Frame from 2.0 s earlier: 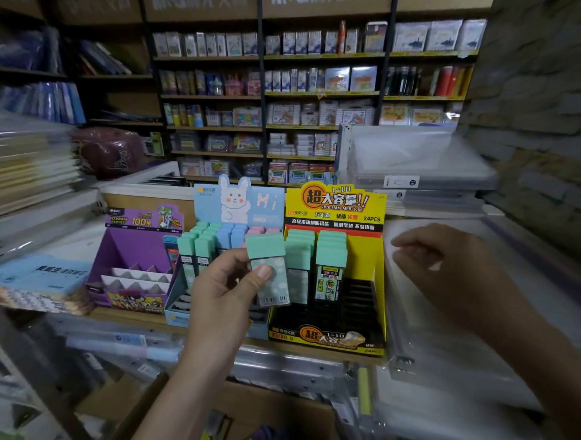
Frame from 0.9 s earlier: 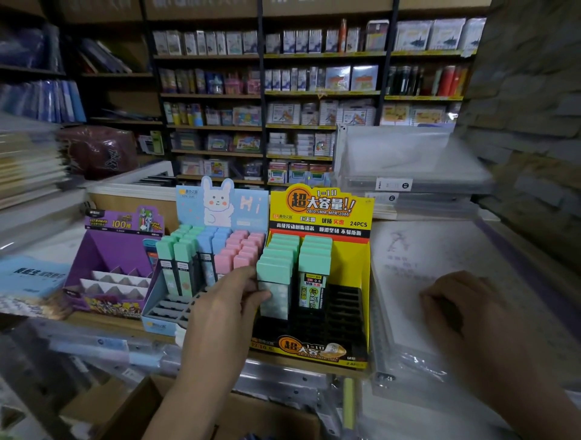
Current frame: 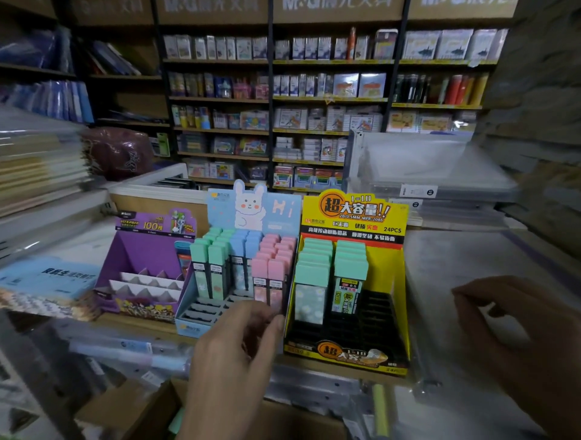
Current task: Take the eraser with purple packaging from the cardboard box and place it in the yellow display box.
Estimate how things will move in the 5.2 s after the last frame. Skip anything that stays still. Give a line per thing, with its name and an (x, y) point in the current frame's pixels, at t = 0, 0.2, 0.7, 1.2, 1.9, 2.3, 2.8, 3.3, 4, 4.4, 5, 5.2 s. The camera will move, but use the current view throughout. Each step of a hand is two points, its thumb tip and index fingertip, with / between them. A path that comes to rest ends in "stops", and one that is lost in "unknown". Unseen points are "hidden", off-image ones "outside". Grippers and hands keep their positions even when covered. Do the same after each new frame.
green-capped case: hidden hidden outside outside outside outside outside outside outside (202, 423) (286, 352) (289, 323)
green-capped case: hidden hidden (187, 430) (187, 430) (187, 430) (187, 430) (187, 430) (188, 426) (196, 430) outside (388, 355) (384, 342)
left hand: (281, 324)/(276, 326) (234, 353)/(230, 367) outside outside outside outside outside outside outside (194, 437)/(191, 431) (277, 356)/(287, 348) (284, 329)/(296, 316)

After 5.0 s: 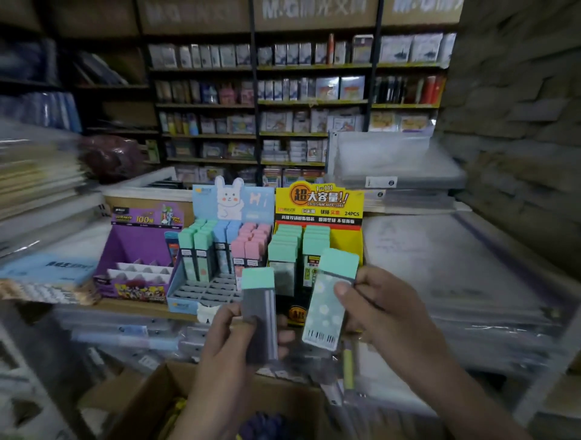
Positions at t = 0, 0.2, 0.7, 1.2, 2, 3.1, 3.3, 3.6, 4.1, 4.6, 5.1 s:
green-capped case: (260, 315) (262, 291) (250, 274) (227, 274) (229, 269) (272, 274) (274, 275) (278, 278) stops
green-capped case: (330, 299) (327, 291) (300, 262) (276, 269) (272, 279) (282, 251) (282, 251) (282, 251) (282, 251) hidden hidden
left hand: (251, 316)/(260, 310) (256, 293)/(266, 283) (240, 275)/(242, 277) (224, 279)/(228, 276) (225, 278)/(216, 269) (266, 282)/(258, 282) (268, 280)/(261, 278) (273, 284)/(268, 279) (274, 292)/(269, 291) (243, 327)/(245, 324) outside
right hand: (337, 285)/(338, 298) (333, 275)/(337, 285) (311, 245)/(311, 242) (291, 257)/(291, 253) (285, 271)/(295, 269) (403, 274)/(407, 286) (403, 276)/(407, 287) (402, 275)/(407, 287) (400, 276)/(405, 288) (338, 311)/(335, 313) outside

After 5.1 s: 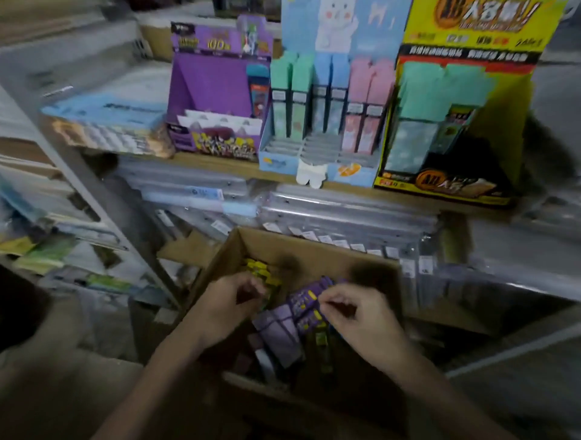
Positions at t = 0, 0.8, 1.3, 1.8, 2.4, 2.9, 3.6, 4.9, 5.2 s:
purple case: (278, 338) (278, 338) (275, 341) (278, 343) (289, 297) (300, 232) outside outside outside
purple case: (290, 321) (290, 321) (272, 320) (282, 312) (301, 260) (325, 186) (465, 71) (459, 61) (459, 62)
pink-capped case: (264, 360) (264, 360) (264, 362) (269, 347) (283, 298) (300, 233) (469, 138) (498, 129) (502, 128)
pink-capped case: (245, 366) (245, 357) (245, 352) (256, 320) (273, 274) (273, 197) (511, 66) outside outside
left hand: (258, 303)/(262, 300) (245, 354)/(249, 348) (254, 341)/(262, 329) (269, 333)/(268, 320) (292, 280)/(303, 287) (302, 222)/(326, 218) (507, 102)/(513, 122) (542, 100)/(546, 103) (545, 99)/(549, 106)
right hand: (324, 307)/(319, 306) (283, 353)/(294, 334) (274, 363)/(282, 338) (268, 355)/(272, 325) (284, 302)/(280, 284) (292, 242)/(314, 199) (580, 88)/outside (528, 76)/(530, 61) (521, 78)/(526, 67)

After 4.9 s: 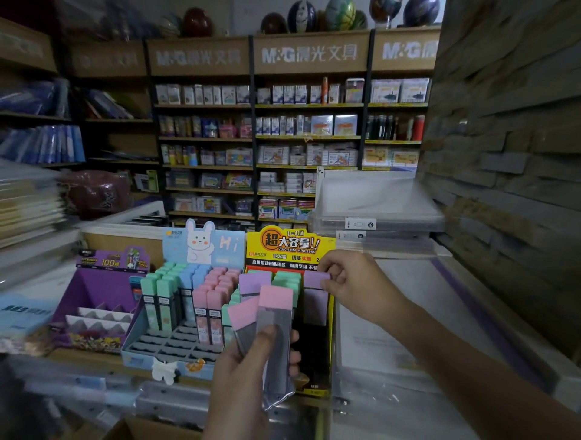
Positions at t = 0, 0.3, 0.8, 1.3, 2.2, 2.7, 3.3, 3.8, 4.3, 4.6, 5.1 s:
purple case: (316, 298) (315, 299) (317, 310) stops
purple case: (254, 286) (254, 287) (260, 286) (274, 283) (256, 294) (213, 308) (219, 310) (224, 309) (232, 308) (240, 305) (284, 289)
pink-capped case: (275, 340) (277, 339) (286, 340) (298, 335) (303, 325) (282, 307) (282, 318) (283, 318) (285, 324) (286, 324) hidden
pink-capped case: (247, 328) (247, 328) (255, 330) (269, 324) (268, 359) (227, 378) (234, 380) (240, 378) (246, 378) (262, 369) (297, 344)
left hand: (276, 329)/(290, 326) (277, 329)/(291, 328) (288, 328)/(299, 329) (299, 321)/(314, 330) (268, 328)/(281, 335) (224, 363)/(247, 358) (234, 363)/(249, 348) (241, 359)/(250, 340) (246, 356)/(253, 337) (264, 351)/(269, 337) (315, 332)/(317, 332)
right hand: (325, 282)/(319, 275) (321, 284)/(318, 279) (328, 275)/(322, 274) (307, 288)/(303, 294) (303, 288)/(298, 291) (290, 280)/(282, 281) (288, 292)/(286, 286) (285, 295)/(283, 289) (287, 292)/(282, 291) (292, 294)/(286, 291) (282, 304)/(298, 328)

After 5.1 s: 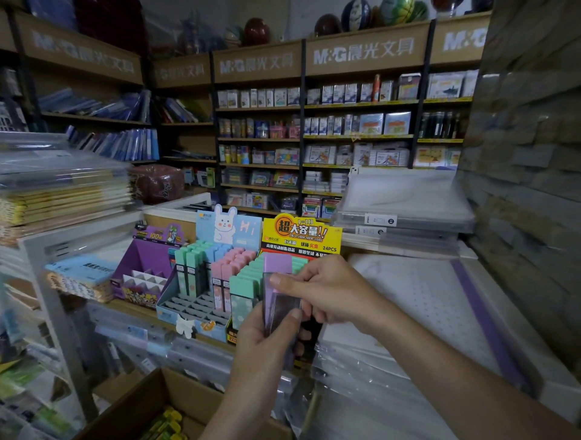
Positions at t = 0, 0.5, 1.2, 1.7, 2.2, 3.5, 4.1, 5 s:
purple case: (278, 265) (259, 294) (230, 304) (230, 304) (232, 301) (312, 255) (311, 277) (311, 285)
pink-capped case: (281, 313) (294, 304) (284, 278) (280, 300) stops
left hand: (300, 306)/(304, 307) (277, 318)/(283, 303) (238, 316)/(243, 306) (239, 316)/(243, 307) (251, 316)/(238, 297) (317, 241)/(316, 237) (314, 263)/(319, 255) (314, 267)/(317, 266)
right hand: (266, 273)/(286, 300) (299, 277)/(296, 269) (293, 260)/(291, 251) (284, 284)/(280, 274) (286, 284)/(278, 273) (374, 310)/(371, 313) (371, 313)/(369, 308) (372, 313)/(368, 307)

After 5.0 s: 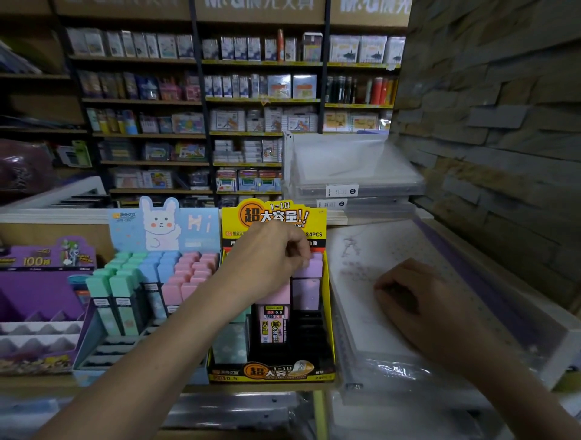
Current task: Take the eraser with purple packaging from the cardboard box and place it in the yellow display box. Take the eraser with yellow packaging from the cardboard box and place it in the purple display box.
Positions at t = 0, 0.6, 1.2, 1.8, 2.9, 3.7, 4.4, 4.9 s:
left hand: (304, 260)/(309, 258) (294, 250)/(310, 246) (130, 357)/(124, 365) outside outside outside outside outside
right hand: (379, 297)/(377, 293) (383, 296)/(381, 297) (258, 384)/(253, 386) outside outside outside outside outside

